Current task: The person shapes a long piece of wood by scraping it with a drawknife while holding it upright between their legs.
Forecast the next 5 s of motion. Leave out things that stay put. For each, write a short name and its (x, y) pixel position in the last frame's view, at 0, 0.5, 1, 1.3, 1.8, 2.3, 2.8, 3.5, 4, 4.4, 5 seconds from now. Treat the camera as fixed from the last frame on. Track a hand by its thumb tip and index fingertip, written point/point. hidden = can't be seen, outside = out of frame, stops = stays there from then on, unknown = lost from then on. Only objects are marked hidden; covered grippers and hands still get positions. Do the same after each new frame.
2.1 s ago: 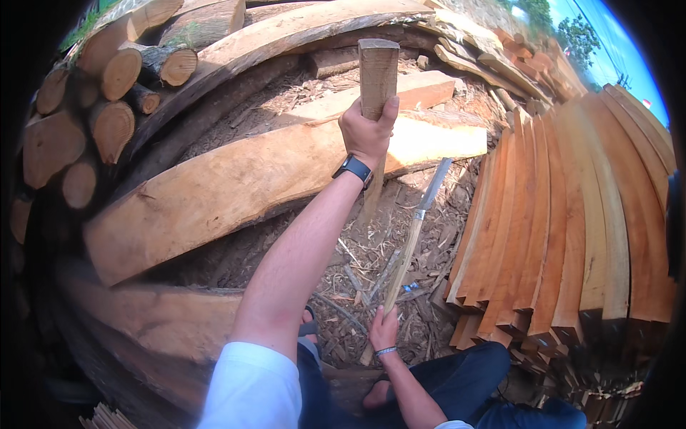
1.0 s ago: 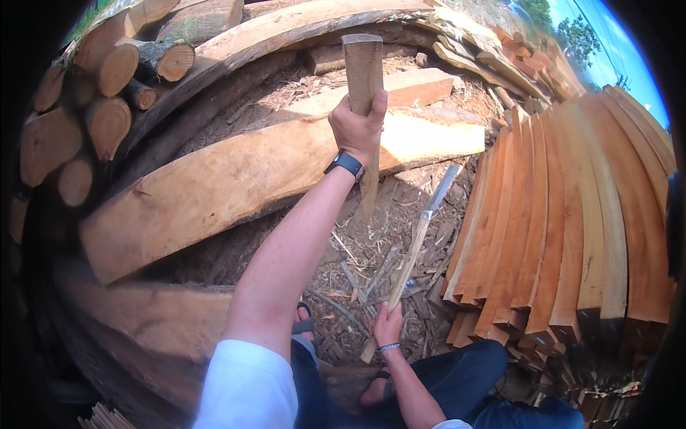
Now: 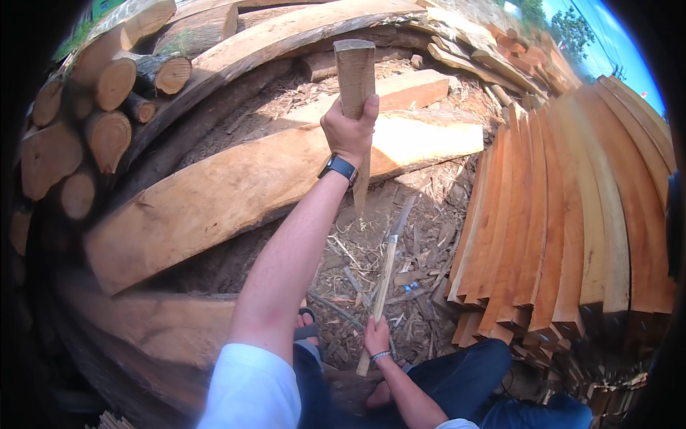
pointed wooden stake: (355, 105) (355, 107) (357, 106) (348, 106) (354, 105) (351, 106) (347, 106) (353, 105) (350, 107) (351, 107) (329, 106)
long wooden-handled knife: (385, 279) (362, 286) (366, 286) (383, 260) (375, 269) (364, 285) (384, 283) (380, 273) (366, 281) (360, 302) (370, 286)
left hand: (376, 96)/(366, 105) (377, 97)/(365, 108) (378, 97)/(367, 108) (370, 96)/(360, 109) (376, 95)/(365, 109) (373, 96)/(364, 109) (369, 95)/(354, 106) (376, 95)/(364, 109) (372, 97)/(358, 108) (371, 95)/(362, 110) (348, 90)/(342, 105)
right hand: (370, 316)/(371, 323) (358, 323)/(362, 329) (361, 325)/(366, 330) (369, 312)/(374, 312) (366, 317)/(372, 317) (361, 325)/(366, 329) (382, 305)/(375, 313) (371, 314)/(375, 318) (363, 317)/(367, 323) (360, 327)/(363, 337) (366, 321)/(369, 329)

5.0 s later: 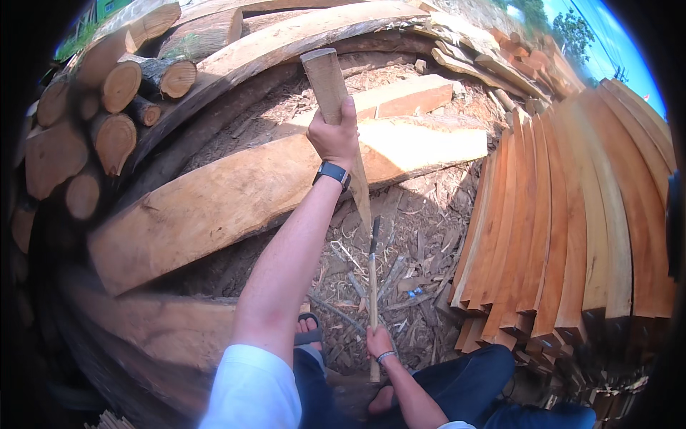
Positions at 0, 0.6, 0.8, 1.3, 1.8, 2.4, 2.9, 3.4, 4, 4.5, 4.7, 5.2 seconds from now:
pointed wooden stake: (333, 112) (344, 110) (335, 113) (359, 114) (362, 113) (360, 113) (359, 113) (380, 116) (370, 113) stops
long wooden-handled knife: (373, 292) (381, 291) (389, 280) (395, 278) (385, 292) (398, 278) (369, 297) (368, 301) (368, 301) (368, 305) (395, 273) (389, 275)
left hand: (352, 96)/(346, 111) (362, 97)/(357, 112) (353, 98)/(348, 113) (380, 102)/(372, 116) (384, 101)/(374, 115) (382, 103)/(373, 116) (382, 103)/(371, 114) (405, 109)/(389, 116) (392, 105)/(379, 116) stops
right hand: (369, 326)/(372, 335) (375, 322)/(376, 330) (375, 319)/(376, 326) (377, 320)/(377, 330) (372, 326)/(369, 335) (379, 319)/(379, 328) (365, 327)/(364, 337) (365, 330)/(365, 341) (365, 330)/(363, 342) (365, 330)/(364, 342) (384, 312)/(379, 320) (377, 315)/(377, 323)

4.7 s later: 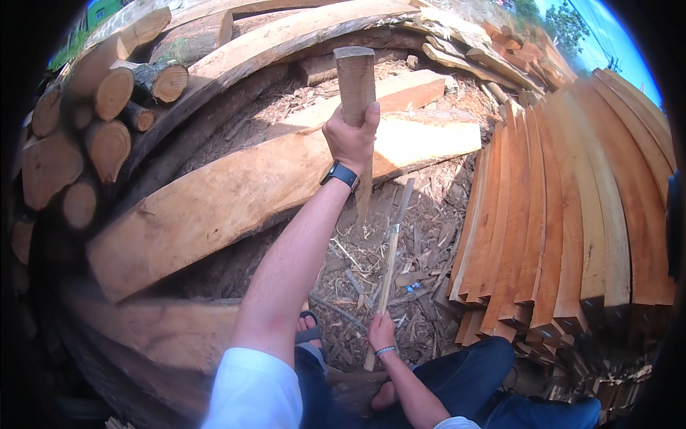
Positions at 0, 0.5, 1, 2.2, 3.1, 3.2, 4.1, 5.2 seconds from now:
long wooden-handled knife: (389, 270) (383, 272) (362, 292) (363, 301) (394, 272) (385, 278) (378, 280) (375, 285)
right hand: (380, 310)/(376, 318) (374, 312)/(374, 320) (364, 322)/(362, 334) (365, 327)/(365, 338) (377, 315)/(375, 322) (372, 317)/(371, 325) stops

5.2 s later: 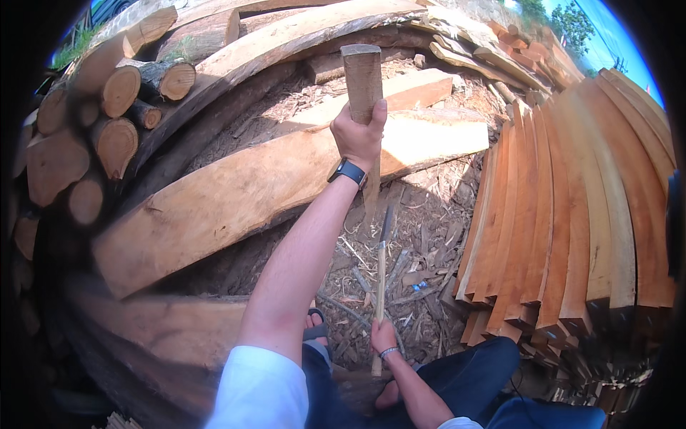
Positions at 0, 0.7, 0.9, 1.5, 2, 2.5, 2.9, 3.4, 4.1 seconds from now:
long wooden-handled knife: (381, 284) (373, 293) (370, 292) (391, 290) (374, 294) (379, 293) (384, 287) (375, 294) (409, 264)
right hand: (374, 319)/(376, 327) (371, 323)/(374, 332) (369, 323)/(370, 332) (380, 320)/(378, 328) (373, 324)/(375, 335) (385, 312)/(378, 324) (384, 309)/(379, 320) (376, 322)/(378, 330) (384, 311)/(385, 318)

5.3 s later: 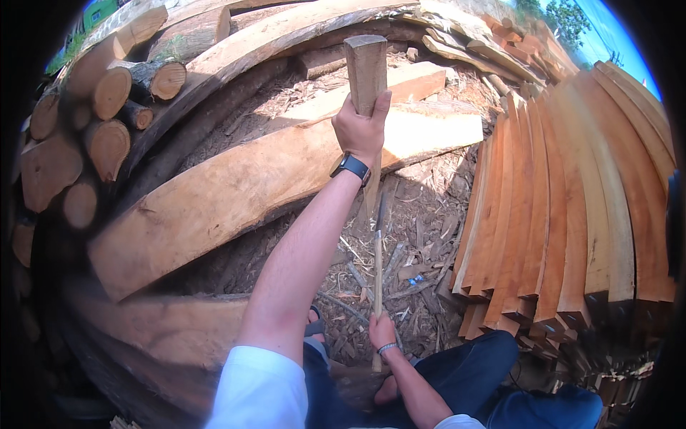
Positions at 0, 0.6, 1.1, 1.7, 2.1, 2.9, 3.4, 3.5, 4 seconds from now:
long wooden-handled knife: (378, 275) (386, 263) (376, 279) (374, 291) (371, 293) (383, 271) (386, 271) (376, 285) (372, 289)

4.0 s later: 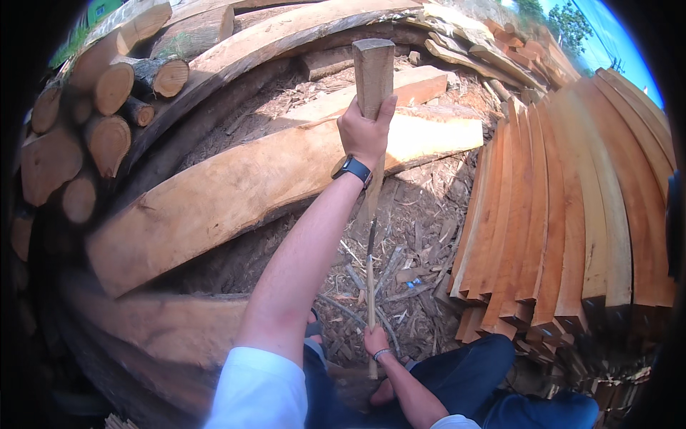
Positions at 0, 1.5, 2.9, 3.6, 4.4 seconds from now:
pointed wooden stake: (372, 106) (374, 111) (396, 107) (387, 109) (377, 99)
long wooden-handled knife: (371, 292) (363, 299) (376, 290) (382, 270) (371, 283)
left hand: (397, 95)/(379, 103) (409, 103)/(388, 106) (414, 102)/(395, 103) (412, 104)/(392, 106) (398, 90)/(389, 95)
right hand: (368, 322)/(371, 328) (364, 323)/(366, 332) (372, 318)/(371, 327) (375, 309)/(376, 317) (370, 315)/(369, 326)

